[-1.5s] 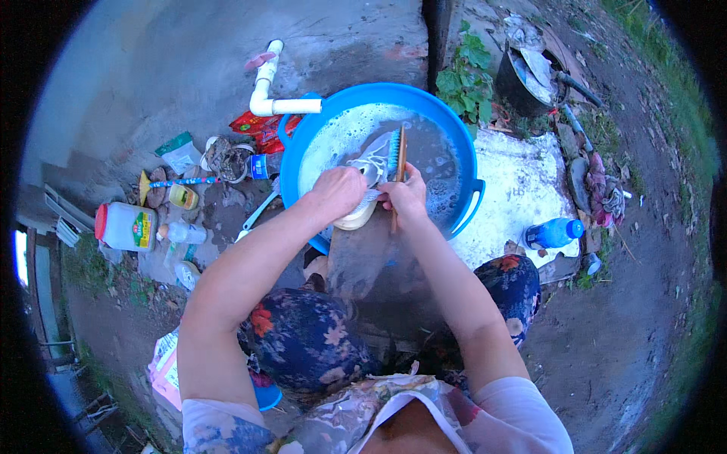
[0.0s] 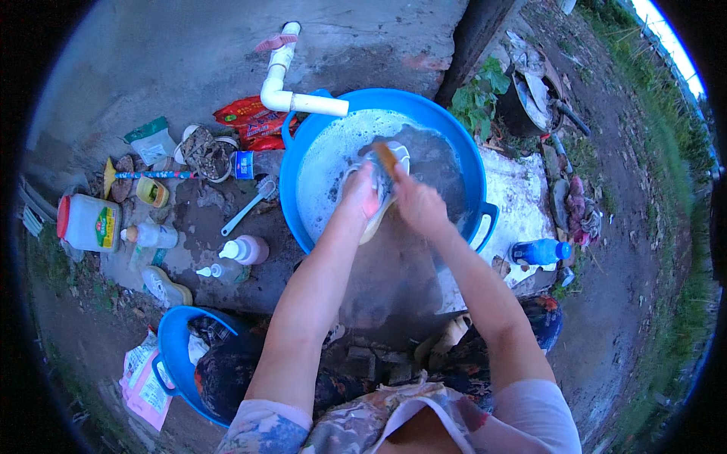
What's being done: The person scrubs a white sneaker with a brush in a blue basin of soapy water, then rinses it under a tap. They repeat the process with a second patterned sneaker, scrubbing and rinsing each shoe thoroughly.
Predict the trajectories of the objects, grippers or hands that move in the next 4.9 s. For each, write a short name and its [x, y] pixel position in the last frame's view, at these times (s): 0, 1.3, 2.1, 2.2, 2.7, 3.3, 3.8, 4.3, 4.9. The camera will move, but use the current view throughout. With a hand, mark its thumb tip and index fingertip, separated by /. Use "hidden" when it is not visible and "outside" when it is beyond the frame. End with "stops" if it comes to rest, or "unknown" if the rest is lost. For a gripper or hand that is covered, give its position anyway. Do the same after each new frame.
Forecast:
wooden scrub brush with blue bristles: [390, 165] [398, 151] [399, 147] [379, 144] [415, 221] [397, 137] [402, 179] [413, 152] [423, 142]
left hand: [372, 161]/[383, 160] [361, 158]/[378, 157] [354, 156]/[377, 151] [356, 158]/[377, 154] [370, 153]/[383, 154] [366, 153]/[378, 152] [366, 160]/[379, 158] [369, 158]/[384, 157] [399, 178]/[396, 177]
right hand: [403, 185]/[406, 164] [404, 175]/[410, 154] [393, 178]/[403, 158] [378, 172]/[391, 150] [418, 251]/[421, 230] [394, 160]/[403, 148] [406, 195]/[414, 180] [411, 168]/[423, 154] [422, 154]/[431, 145]

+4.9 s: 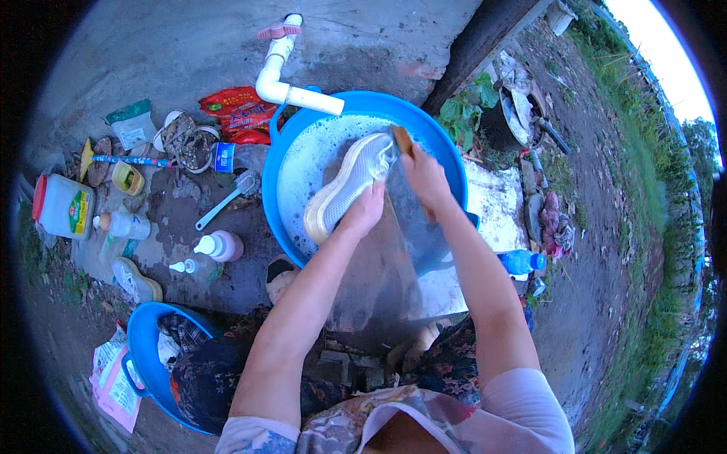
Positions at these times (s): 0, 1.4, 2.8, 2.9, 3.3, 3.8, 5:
white mesh sneaker: [351, 184] [347, 181] [338, 198] [341, 202] [330, 192] [331, 203] [353, 212]
wooden scrub brush with blue bristles: [406, 148] [390, 150] [469, 183] [466, 185] [416, 170] [423, 199] [395, 219]
worn wooden board: [377, 270] [377, 270] [447, 232] [443, 234] [405, 237] [389, 225] [425, 156]
left hand: [379, 182]/[375, 181] [339, 154]/[360, 156] [335, 179]/[341, 165] [342, 186]/[344, 175] [351, 199]/[349, 196] [331, 184]/[332, 179] [353, 184]/[350, 179]
right hand: [403, 159]/[412, 150] [379, 175]/[395, 156] [473, 209]/[475, 183] [472, 208]/[475, 183] [421, 203]/[428, 174] [428, 224]/[441, 195] [413, 233]/[411, 199]

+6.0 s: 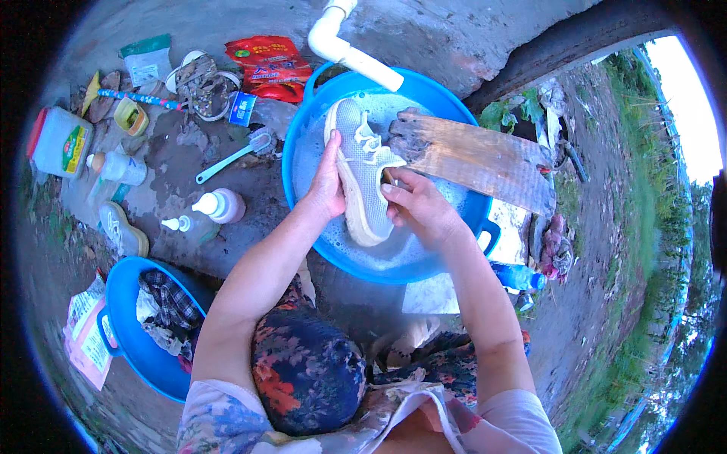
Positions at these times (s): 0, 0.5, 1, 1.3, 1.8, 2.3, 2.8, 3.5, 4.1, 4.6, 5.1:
white mesh sneaker: [361, 170] [359, 163] [375, 167] [373, 167] [361, 162] [366, 170] [365, 167] [368, 169] [353, 167] [380, 183] [346, 193]
wooden scrub brush with blue bristles: [390, 178] [382, 175] [402, 170] [404, 176] [392, 180] [396, 180] [396, 185] [402, 189] [386, 193] [410, 191] [422, 218]
left hand: [328, 128]/[373, 138] [338, 129]/[377, 138] [350, 135]/[379, 145] [350, 136]/[375, 144] [343, 130]/[374, 143] [347, 136]/[378, 147] [341, 135]/[373, 148] [345, 138]/[372, 148] [333, 134]/[367, 143] [354, 149]/[377, 158] [319, 148]/[359, 154]
right hand: [385, 190]/[379, 174] [389, 194]/[387, 178] [393, 181]/[395, 164] [399, 186]/[402, 168] [402, 205]/[401, 182] [392, 191]/[397, 170] [403, 209]/[405, 184] [406, 210]/[406, 189] [394, 223]/[395, 201] [405, 206]/[403, 191] [425, 242]/[423, 211]

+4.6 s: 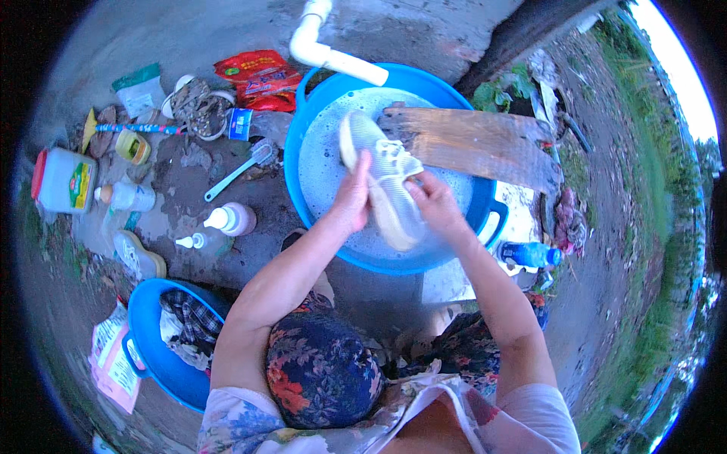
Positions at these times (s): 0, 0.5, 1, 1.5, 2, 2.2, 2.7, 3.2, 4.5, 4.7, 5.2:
white mesh sneaker: [384, 178] [351, 192] [371, 208] [365, 206] [358, 203] [360, 199] [360, 201] [346, 194] [385, 165] [354, 164] [360, 173]
wooden scrub brush with blue bristles: [415, 182] [429, 207] [401, 201] [408, 202] [387, 189] [406, 187] [387, 186] [488, 179] [513, 181] [452, 199] [393, 184]
left hand: [354, 148]/[378, 154] [319, 151]/[359, 153] [357, 197]/[371, 178] [348, 197]/[355, 179] [342, 190]/[359, 177] [340, 192]/[351, 170] [346, 190]/[358, 170] [314, 180]/[344, 169] [365, 176]/[375, 132] [333, 144]/[352, 135] [340, 139]/[365, 144]
right hand: [411, 198]/[407, 183] [435, 230]/[429, 200] [403, 222]/[405, 201] [413, 230]/[413, 203] [398, 217]/[400, 191] [413, 218]/[412, 192] [396, 215]/[398, 187] [508, 211]/[488, 190] [519, 219]/[511, 196] [468, 233]/[462, 205] [404, 215]/[407, 185]

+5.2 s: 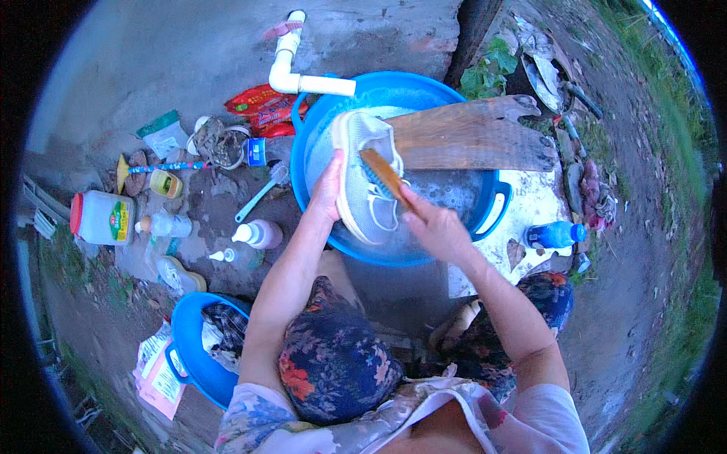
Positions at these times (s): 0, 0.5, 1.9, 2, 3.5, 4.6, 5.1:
white mesh sneaker: [363, 177] [378, 185] [373, 127] [377, 126] [345, 144] [376, 133] [390, 147]
wooden scrub brush with blue bristles: [389, 180] [397, 160] [475, 133] [474, 127] [284, 257] [422, 123] [404, 146]
left hand: [339, 150]/[365, 150] [349, 156]/[371, 160] [343, 135]/[335, 116] [358, 130]/[349, 110] [370, 155]/[391, 140] [365, 171]/[347, 137] [375, 177]/[368, 146]
right hand: [403, 208]/[403, 179] [409, 196]/[411, 170] [474, 159]/[478, 146] [476, 160]/[481, 144] [301, 237]/[308, 215] [436, 152]/[443, 127] [419, 178]/[427, 147]

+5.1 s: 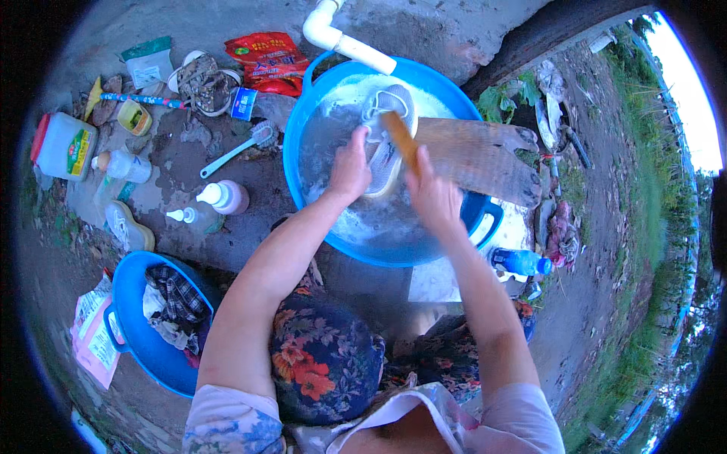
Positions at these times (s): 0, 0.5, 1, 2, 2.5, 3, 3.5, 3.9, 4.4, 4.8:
white mesh sneaker: [386, 138] [384, 158] [382, 157] [381, 151] [371, 141] [371, 137] [374, 126] [380, 143] [379, 151] [391, 143]
wooden scrub brush with blue bristles: [403, 142] [411, 122] [404, 138] [417, 134] [412, 142] [520, 157] [546, 176] [422, 161] [422, 122] [465, 142]
left hand: [362, 165]/[364, 131] [359, 159]/[361, 129] [349, 159]/[360, 141] [372, 143]/[374, 143] [364, 144]/[345, 121] [360, 170]/[366, 131] [354, 159]/[349, 103] [365, 183]/[355, 131] [369, 196]/[335, 146] [377, 184]/[349, 141]
right hand: [409, 178]/[425, 149] [408, 153]/[428, 128] [399, 172]/[415, 143] [419, 157]/[411, 154] [410, 164]/[411, 171] [508, 184]/[506, 176] [525, 195]/[528, 192] [432, 196]/[448, 167] [418, 160]/[425, 129] [462, 178]/[477, 152]

